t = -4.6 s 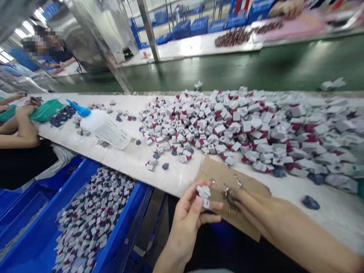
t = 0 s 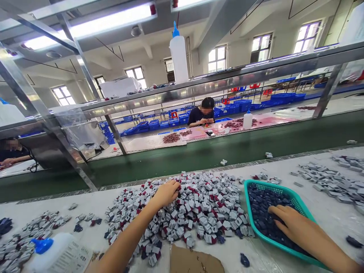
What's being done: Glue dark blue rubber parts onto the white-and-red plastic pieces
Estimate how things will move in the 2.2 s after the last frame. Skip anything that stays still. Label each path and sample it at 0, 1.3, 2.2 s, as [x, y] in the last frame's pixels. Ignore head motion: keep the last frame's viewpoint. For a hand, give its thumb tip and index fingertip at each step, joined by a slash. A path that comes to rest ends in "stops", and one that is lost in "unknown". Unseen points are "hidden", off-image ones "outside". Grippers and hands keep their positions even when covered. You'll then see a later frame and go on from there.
white-and-red plastic piece: [178, 184] outside outside
left hand: [177, 192]/[179, 190] outside outside/[172, 272]
right hand: [275, 218]/[270, 216] outside outside

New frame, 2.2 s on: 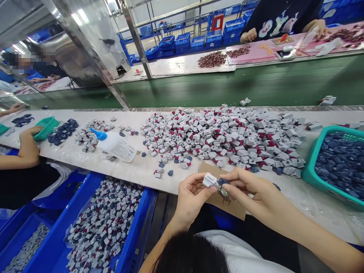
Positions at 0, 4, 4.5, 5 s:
white-and-red plastic piece: [245, 102] [245, 102] [238, 92] [260, 93]
left hand: [219, 188]/[211, 177] [229, 106]/[226, 104] [236, 100]/[233, 97] [250, 108]/[249, 102]

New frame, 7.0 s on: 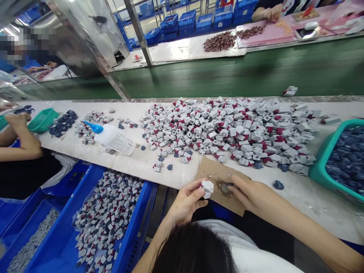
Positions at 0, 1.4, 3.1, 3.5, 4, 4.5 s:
white-and-red plastic piece: [207, 188] [217, 188] hidden hidden hidden hidden
white-and-red plastic piece: [291, 91] [291, 91] [234, 79] [229, 82] [190, 176] [209, 194]
dark blue rubber part: hidden hidden hidden [289, 174] [227, 185] [223, 189]
left hand: [205, 189]/[205, 180] [228, 200]/[220, 191] [240, 77]/[235, 76] [224, 95]/[217, 89] [196, 181]/[189, 175] [228, 192]/[226, 185]
right hand: [232, 188]/[227, 187] [236, 178]/[225, 179] unknown

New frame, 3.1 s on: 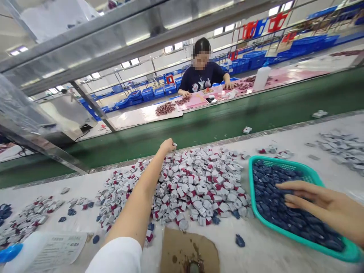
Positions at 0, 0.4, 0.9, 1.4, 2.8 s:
white-and-red plastic piece: [173, 145] [147, 174] outside outside outside
dark blue rubber part: hidden [226, 248] outside outside outside
left hand: [179, 141]/[176, 140] [155, 175]/[151, 168] outside outside outside

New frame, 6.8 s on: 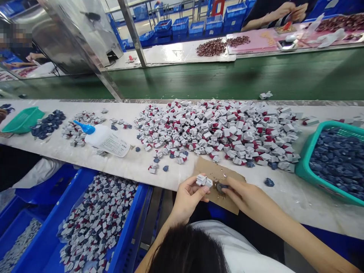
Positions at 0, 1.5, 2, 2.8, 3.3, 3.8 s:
white-and-red plastic piece: [266, 96] [266, 96] [266, 96] [207, 77] [188, 182] [206, 183]
dark blue rubber part: hidden hidden hidden [349, 162] [224, 187] [225, 180]
right hand: [224, 188]/[221, 190] [313, 165]/[306, 160] unknown

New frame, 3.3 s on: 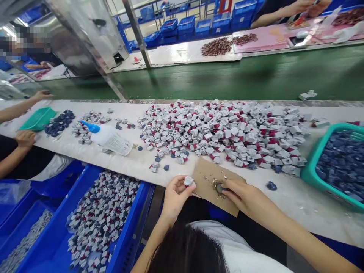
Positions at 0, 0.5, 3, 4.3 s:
white-and-red plastic piece: [189, 181] [203, 183] hidden hidden
white-and-red plastic piece: [308, 95] [308, 95] [255, 81] [212, 182]
left hand: [195, 184]/[190, 179] [211, 189]/[204, 179] [254, 84]/[249, 84] [218, 187]/[212, 178]
right hand: [224, 190]/[224, 195] [223, 186]/[222, 183] unknown

